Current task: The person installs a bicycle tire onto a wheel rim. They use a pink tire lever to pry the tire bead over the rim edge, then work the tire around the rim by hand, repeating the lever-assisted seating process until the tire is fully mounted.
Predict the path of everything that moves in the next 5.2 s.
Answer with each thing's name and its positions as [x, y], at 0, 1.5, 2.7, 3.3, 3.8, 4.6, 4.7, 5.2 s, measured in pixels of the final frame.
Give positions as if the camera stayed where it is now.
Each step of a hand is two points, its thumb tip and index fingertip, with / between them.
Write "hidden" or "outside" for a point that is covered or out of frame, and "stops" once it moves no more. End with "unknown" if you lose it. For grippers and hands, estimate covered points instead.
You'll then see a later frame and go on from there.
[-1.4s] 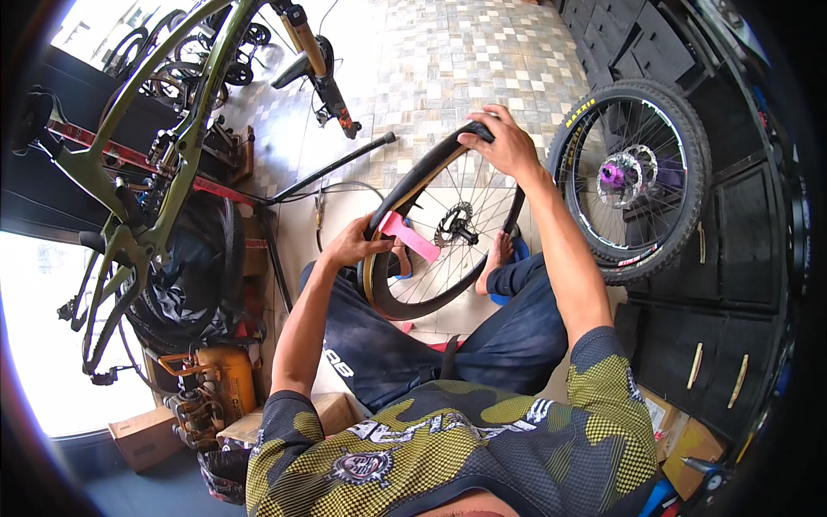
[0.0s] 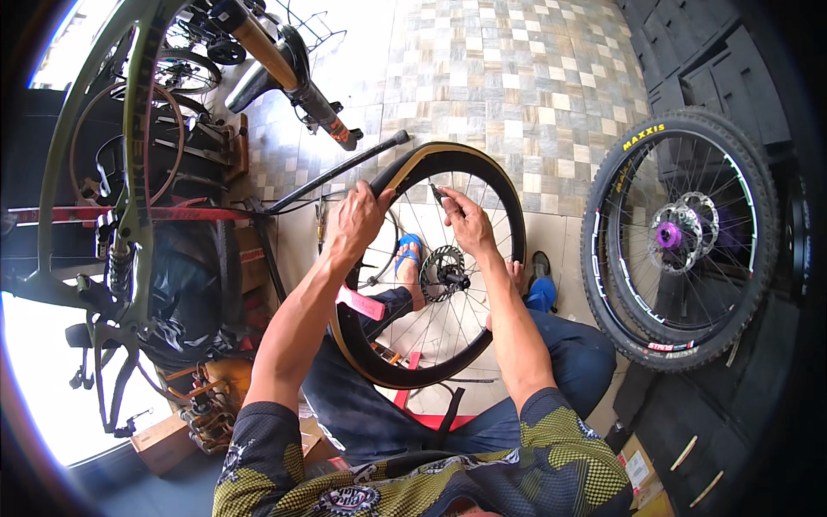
black bicycle wheel with tan-wall tire: [437, 268] [419, 251] [422, 244] [422, 239] [421, 254] [415, 243] [417, 244] [414, 257]
black tire lever with loop handle: [443, 199] [415, 196] [411, 197] [414, 189] [417, 187] [413, 188] [417, 187] [417, 153]
left hand: [389, 190]/[364, 198] [379, 211]/[352, 213] [379, 209]/[353, 209] [377, 209]/[351, 208] [376, 210]/[351, 215] [374, 215]/[350, 215] [375, 213]/[351, 213] [388, 208]/[366, 214]
right hand: [442, 199]/[440, 191] [415, 202]/[414, 185] [399, 198]/[407, 184] [404, 191]/[411, 174] [410, 191]/[410, 178] [402, 180]/[404, 174] [407, 183]/[408, 176] [416, 159]/[417, 156]

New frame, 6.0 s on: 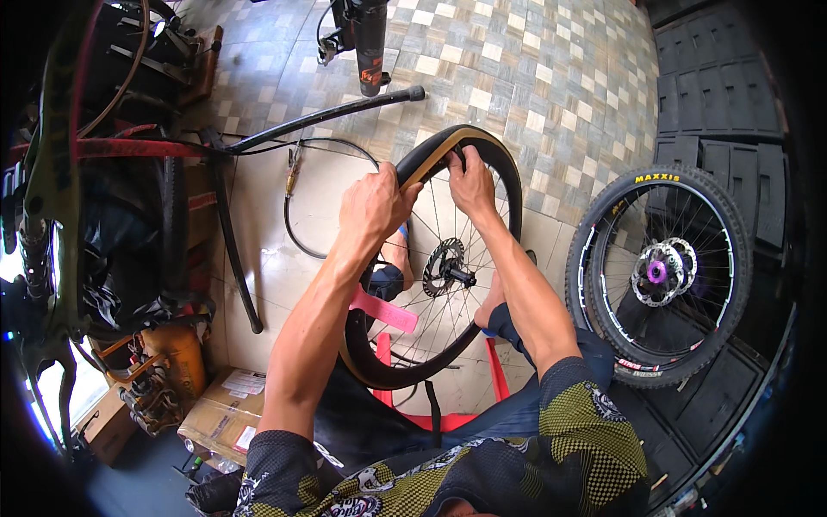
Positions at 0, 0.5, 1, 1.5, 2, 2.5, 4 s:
black tire lever with loop handle: [460, 158] [457, 160] [432, 176] [465, 162] [455, 168] [455, 194] hidden
left hand: [418, 189]/[387, 187] [417, 191]/[385, 191] [414, 188]/[383, 187] [418, 186]/[387, 187] [416, 188]/[384, 188] [417, 192]/[384, 188] [440, 190]/[412, 189]
right hand: [449, 151]/[459, 156] [447, 154]/[456, 159] [422, 175]/[428, 170] [455, 164]/[467, 173] [445, 167]/[453, 170] [444, 164]/[448, 182] [476, 149]/[502, 143]

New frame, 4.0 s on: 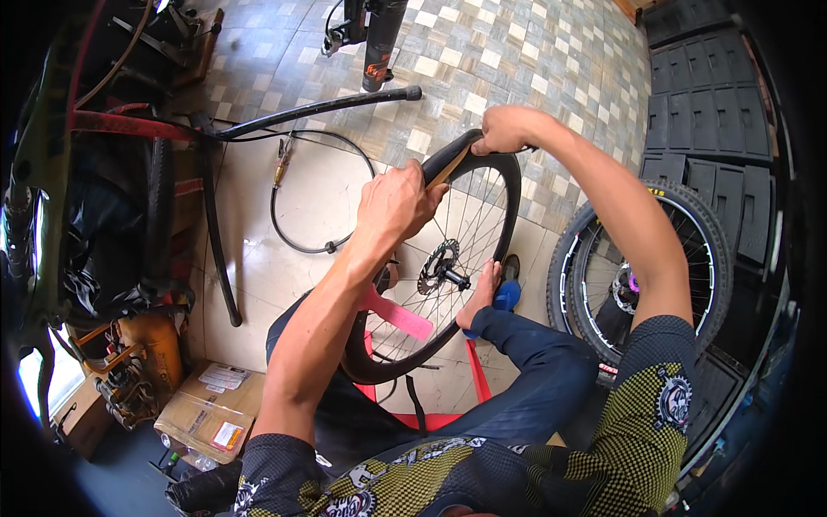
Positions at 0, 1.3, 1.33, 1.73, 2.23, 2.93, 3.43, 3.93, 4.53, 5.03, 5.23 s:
black bicycle wheel with tan-wall tire: [437, 264] [432, 273] [431, 271] [440, 262] [445, 253] [447, 256] [445, 257] [444, 266] [455, 270] [443, 267] [448, 271]
black tire lever with loop handle: hidden [419, 227] [420, 225] [445, 195] [465, 164] [467, 165] [483, 161] [533, 191] [544, 144] [491, 132] [497, 128]
left hand: [440, 189]/[411, 187] [425, 191]/[390, 189] [426, 191]/[390, 191] [432, 187]/[395, 187] [425, 195]/[390, 186] [424, 194]/[396, 186] [434, 197]/[410, 188] [451, 201]/[426, 194] [466, 200]/[435, 193] [335, 245]/[331, 227] [349, 315]/[330, 285]
right hand: [476, 152]/[501, 149] [409, 225]/[409, 207] [410, 225]/[412, 208] [434, 191]/[438, 194] [451, 159]/[454, 165] [454, 156]/[457, 162] [473, 163]/[483, 167] [492, 176]/[500, 179] [508, 167]/[531, 154] [468, 149]/[483, 137] [464, 115]/[474, 114]

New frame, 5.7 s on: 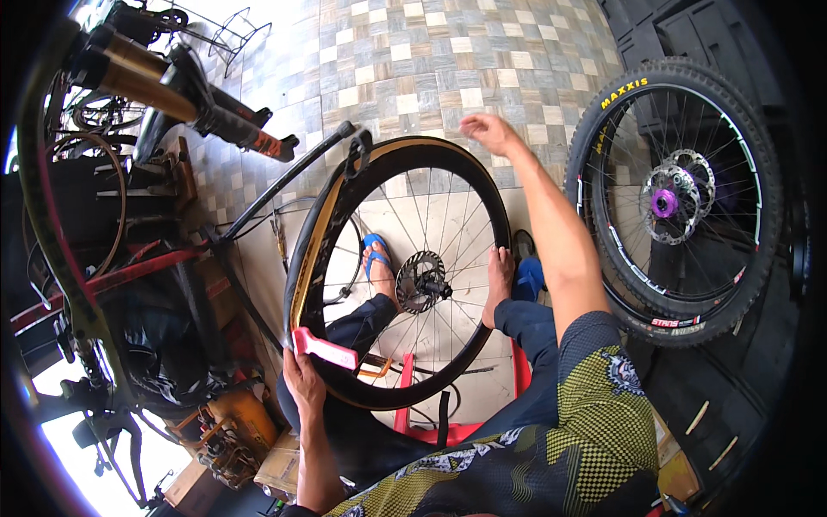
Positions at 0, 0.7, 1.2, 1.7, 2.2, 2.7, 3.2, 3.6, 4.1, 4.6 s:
black bicycle wheel with tan-wall tire: [413, 277] [411, 274] [403, 289] [413, 290] [435, 317] [442, 340] [432, 332] [423, 326] [421, 323] [421, 309]
pink tire lever: [326, 349] [326, 349] [326, 351] [315, 301] [292, 408] [269, 456] [256, 385] [249, 368] [250, 352] [252, 359]
black tire lever with loop handle: [358, 153] [358, 153] [371, 142] [390, 102] [320, 230] [303, 297] [296, 287] [293, 280] [290, 275] [307, 262]
left hand: [298, 353]/[301, 352] [291, 367]/[281, 354] [306, 340]/[305, 329] [306, 225]/[286, 218] [316, 263]/[294, 244] [354, 362]/[344, 357] [358, 372]/[348, 366] [349, 361]/[332, 354] [329, 352]/[317, 343] [285, 335]/[277, 327]
right hand: [453, 129]/[454, 125] [405, 143]/[411, 148] [376, 141]/[384, 136] [409, 405]/[435, 351] [526, 366]/[520, 338] [508, 361]/[516, 363] [524, 359]/[519, 357] [528, 355]/[519, 353] [537, 349]/[535, 353] [557, 320]/[569, 315]

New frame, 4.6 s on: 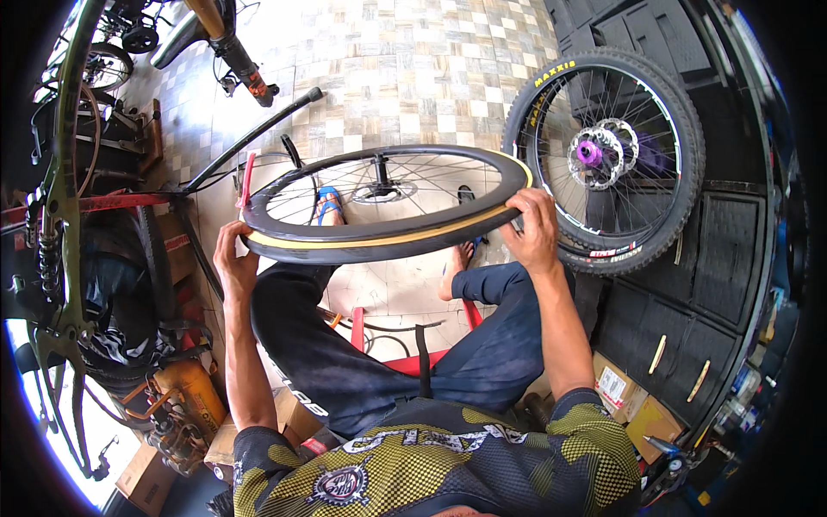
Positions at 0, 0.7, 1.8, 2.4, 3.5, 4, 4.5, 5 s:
black bicycle wheel with tan-wall tire: [384, 196] [399, 194] [395, 193] [387, 202] [362, 197] [377, 197] [423, 208] [398, 198]
pink tire lever: [247, 178] [274, 160] [305, 142] [305, 147] [308, 135] [333, 132] [395, 144] [391, 128]
black tire lever with loop handle: [292, 151] [337, 137] [384, 127] [386, 127] [394, 128] [417, 128] [482, 144] [478, 129]
left hand: [251, 242]/[246, 229] [278, 248]/[266, 230] [293, 263]/[292, 248] [272, 278]/[269, 264] [307, 281]/[312, 255] [317, 277]/[319, 250] [327, 267]/[325, 243] [323, 279]/[321, 257]
right hand: [501, 215]/[510, 202] [464, 240]/[463, 226] [475, 240]/[475, 226] [466, 247]/[475, 233] [435, 248]/[436, 232] [449, 256]/[446, 244] [456, 272]/[453, 254] [488, 248]/[492, 229]

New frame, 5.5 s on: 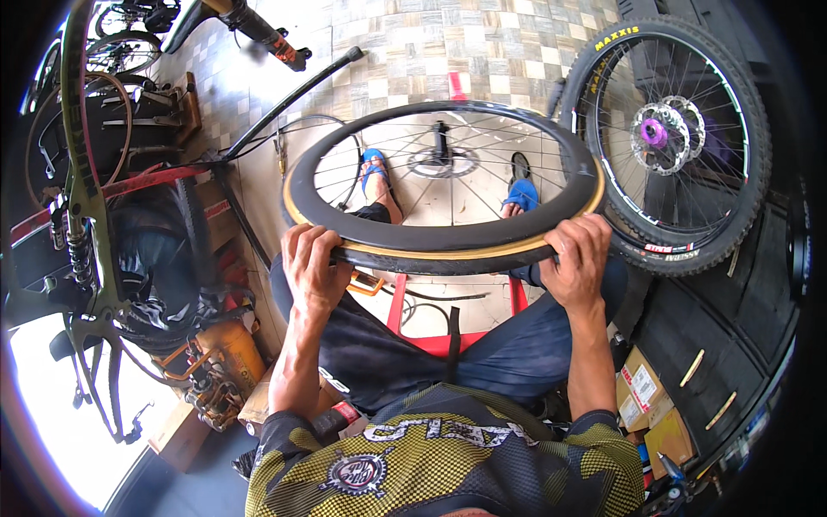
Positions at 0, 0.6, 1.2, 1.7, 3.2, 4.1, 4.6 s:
black bicycle wheel with tan-wall tire: [443, 174] [495, 183] [480, 182] [449, 177] [371, 136] [419, 191] [437, 200]
pink tire lever: [456, 87] [543, 102] [550, 105] [554, 112] [525, 164] [404, 280] [371, 245]
black tire lever with loop handle: [556, 98] hidden hidden [621, 141] [356, 29] [507, 46] [439, 52]
left hand: [339, 255]/[337, 235] [404, 254]/[407, 235] [347, 244]/[343, 226] [364, 256]/[362, 232] [280, 110]/[245, 75] [410, 149]/[389, 77] [377, 127]/[347, 124]
right hand: [550, 246]/[549, 237] [525, 258]/[531, 249] [586, 232]/[596, 215] [483, 245]/[482, 231] [459, 216]/[457, 164] [366, 261]/[366, 199] [349, 214]/[374, 183]

